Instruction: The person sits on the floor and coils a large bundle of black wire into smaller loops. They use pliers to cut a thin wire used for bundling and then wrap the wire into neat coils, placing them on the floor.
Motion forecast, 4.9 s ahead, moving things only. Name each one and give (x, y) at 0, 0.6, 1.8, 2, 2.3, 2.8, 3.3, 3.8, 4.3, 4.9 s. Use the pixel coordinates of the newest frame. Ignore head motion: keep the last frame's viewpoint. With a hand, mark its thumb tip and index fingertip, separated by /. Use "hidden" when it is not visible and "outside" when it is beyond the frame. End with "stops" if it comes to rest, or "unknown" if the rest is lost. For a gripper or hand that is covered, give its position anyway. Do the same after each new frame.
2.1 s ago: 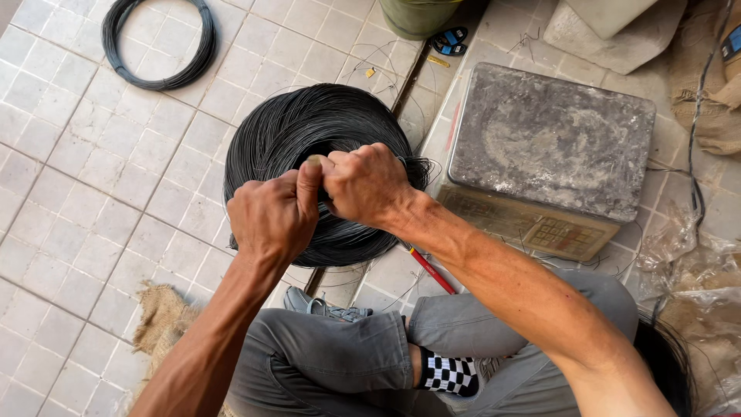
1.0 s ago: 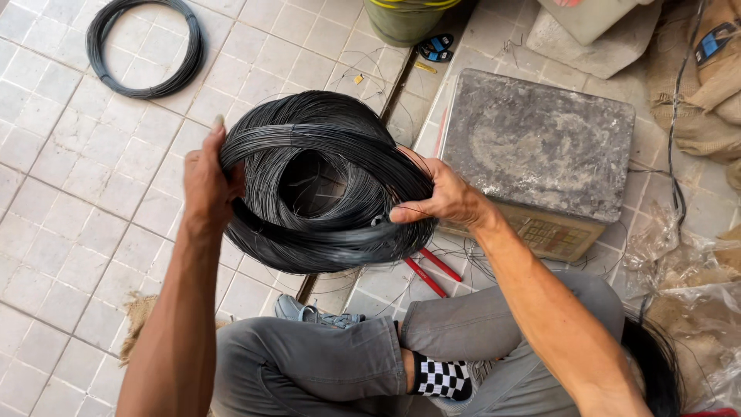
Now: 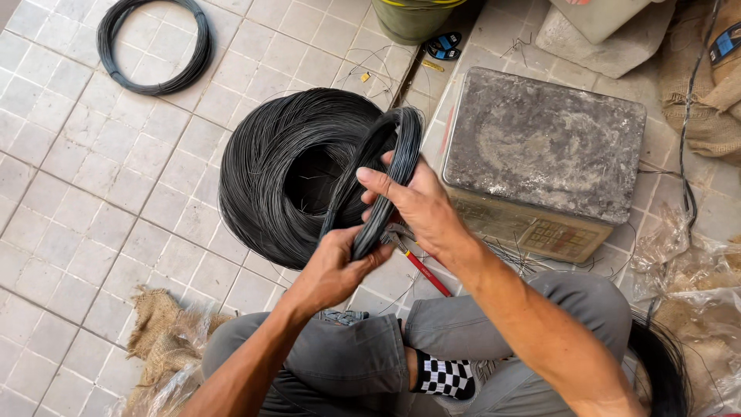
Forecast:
small tied black wire coil: (373, 185) (355, 209) (354, 234) (355, 235) (353, 239) (344, 242) (344, 239) (355, 236) (342, 240) (348, 236)
left hand: (392, 252)/(372, 263) (370, 255)/(355, 264) (366, 274)/(356, 274) (367, 275)/(357, 274) (373, 278)/(361, 276) (407, 297)/(359, 265) (386, 246)/(352, 257) (379, 232)/(358, 256) (375, 224)/(364, 253) (374, 218)/(359, 252)
right hand: (361, 172)/(382, 161) (374, 233)/(365, 201) (369, 280)/(363, 253) (364, 271)/(370, 259) (371, 248)/(385, 262) (371, 257)/(374, 237) (381, 287)/(377, 267) (361, 270)/(378, 251) (375, 249)/(370, 194) (402, 278)/(397, 265)

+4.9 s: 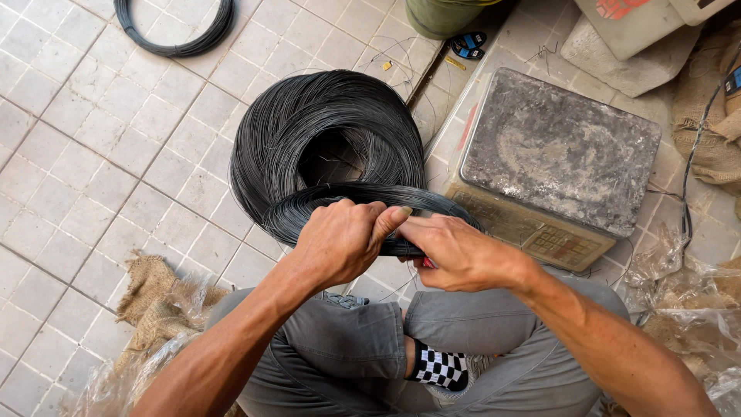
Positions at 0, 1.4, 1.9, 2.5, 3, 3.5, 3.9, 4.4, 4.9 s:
small tied black wire coil: (370, 220) (372, 220) (377, 221) (367, 224) (380, 231) (374, 215) (393, 253) (394, 262) (415, 213)
left hand: (403, 204)/(379, 237) (405, 214)/(379, 242) (410, 240)/(384, 244) (343, 167)/(346, 196) (408, 226)/(368, 242) (368, 229)/(360, 220) (378, 224)/(360, 214) (397, 126)/(375, 174) (391, 334)/(430, 312)
right hand: (418, 267)/(414, 254) (381, 259)/(391, 247) (385, 273)/(373, 268) (359, 313)/(355, 299) (390, 170)/(396, 146) (374, 191)/(403, 205) (387, 254)/(411, 266) (393, 272)/(435, 275) (384, 142)/(404, 176)

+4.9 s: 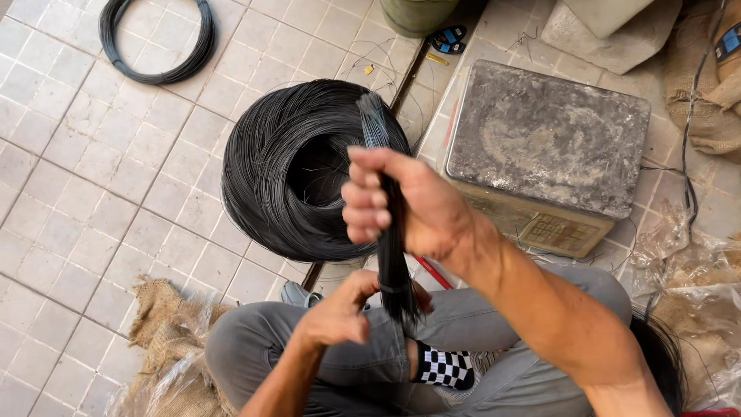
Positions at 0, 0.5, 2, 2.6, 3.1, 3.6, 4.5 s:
small tied black wire coil: (388, 220) (362, 216) (341, 208) (327, 194) (337, 177) (342, 199) (353, 240)
left hand: (370, 345)/(416, 317) (305, 172)/(327, 194) (337, 171)/(317, 193) (294, 163)/(272, 189) (300, 222)/(285, 235) (332, 221)/(315, 241) (277, 145)/(288, 190)
right hand: (350, 152)/(372, 184) (391, 257)/(391, 187) (350, 221)/(366, 232) (353, 252)/(361, 163) (400, 121)/(398, 98) (388, 147)/(369, 133) (362, 297)/(386, 292)

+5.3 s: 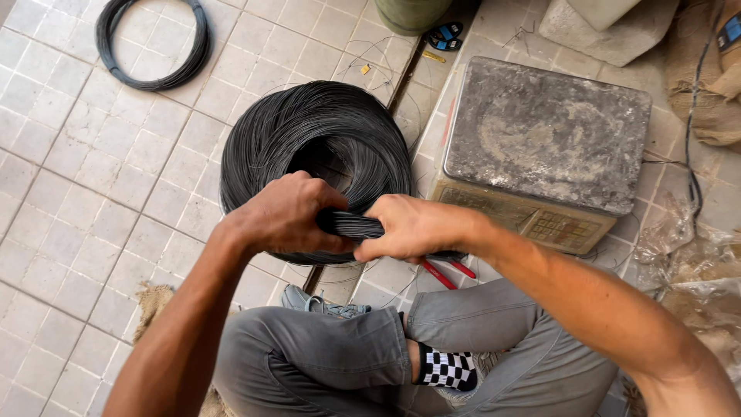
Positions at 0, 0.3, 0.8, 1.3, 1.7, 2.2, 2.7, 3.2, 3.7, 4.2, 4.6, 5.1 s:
small tied black wire coil: (359, 232) (361, 227) (368, 249) (363, 239) (377, 241) (376, 252) (371, 230) (377, 254) (389, 217) (382, 196) (401, 155) (401, 144)
left hand: (345, 248)/(331, 230) (351, 250)/(346, 242) (337, 189)/(332, 219) (352, 256)/(346, 164) (367, 258)/(361, 257) (341, 157)/(328, 194) (356, 235)/(349, 225) (368, 172)/(344, 201) (260, 211)/(311, 199) (299, 169)/(297, 193) (245, 227)/(311, 186) (325, 179)/(319, 210)
right hand: (359, 258)/(387, 255) (370, 223)/(386, 221) (363, 238)/(392, 251) (380, 245)/(404, 262) (382, 249)/(416, 254) (366, 238)/(391, 254) (372, 243)/(402, 258) (372, 253)/(395, 262) (474, 210)/(513, 218) (457, 183)/(492, 199) (497, 166)/(521, 187) (476, 192)/(496, 218)

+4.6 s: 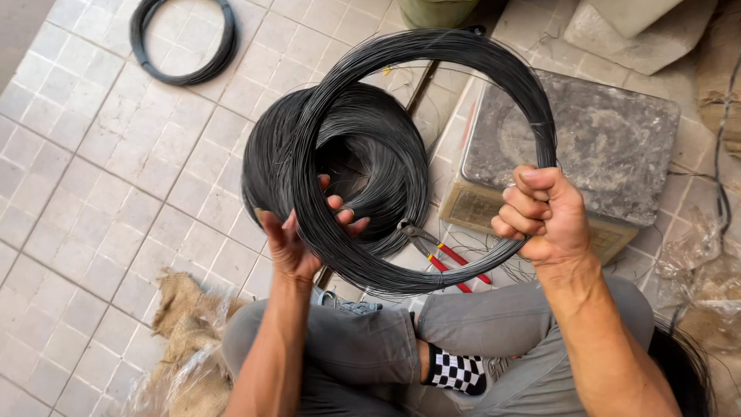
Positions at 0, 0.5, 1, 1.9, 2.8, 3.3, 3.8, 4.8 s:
small tied black wire coil: (423, 162) (420, 152) (336, 230) (408, 151) (371, 198) (355, 118) (355, 105) (309, 42)
left hand: (267, 224)/(332, 188) (344, 182)/(337, 212) (356, 188)/(358, 202) (350, 172)/(342, 190) (315, 217)/(320, 231) (336, 127)/(321, 145) (382, 163)/(367, 169) (367, 261)/(361, 252)
right hand: (518, 178)/(541, 200) (495, 203)/(515, 229) (372, 310)/(400, 331) (464, 217)/(478, 243) (397, 238)/(410, 233) (389, 124)/(396, 126) (390, 152)/(396, 156) (394, 207)/(394, 209)

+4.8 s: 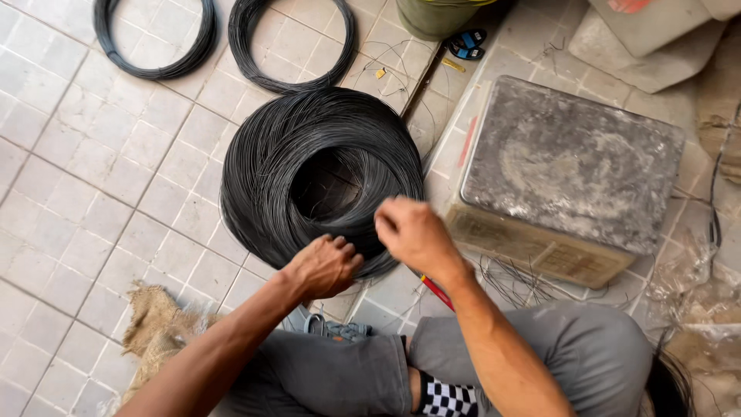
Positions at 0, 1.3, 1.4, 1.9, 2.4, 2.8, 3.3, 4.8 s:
loose untied black wire coil: hidden (340, 189) (339, 187) (329, 175) (441, 102) (568, 165) (558, 164) (570, 147)
red-handled pliers: (433, 287) (433, 287) (433, 287) (433, 287) (433, 287) (433, 287) (433, 287) (460, 273)
left hand: (356, 271)/(349, 263) (370, 272)/(360, 256) (371, 263)/(365, 255) (369, 270)/(353, 265) (361, 217)/(353, 225) (493, 224)/(483, 228) (527, 228)/(517, 228) (454, 176)/(437, 171)
right hand: (383, 218)/(383, 220) (384, 194)/(403, 195) (380, 195)/(391, 194) (373, 169)/(377, 199) (560, 183)/(525, 207) (667, 200)/(641, 221) (620, 199)/(628, 229) (442, 289)/(438, 275)

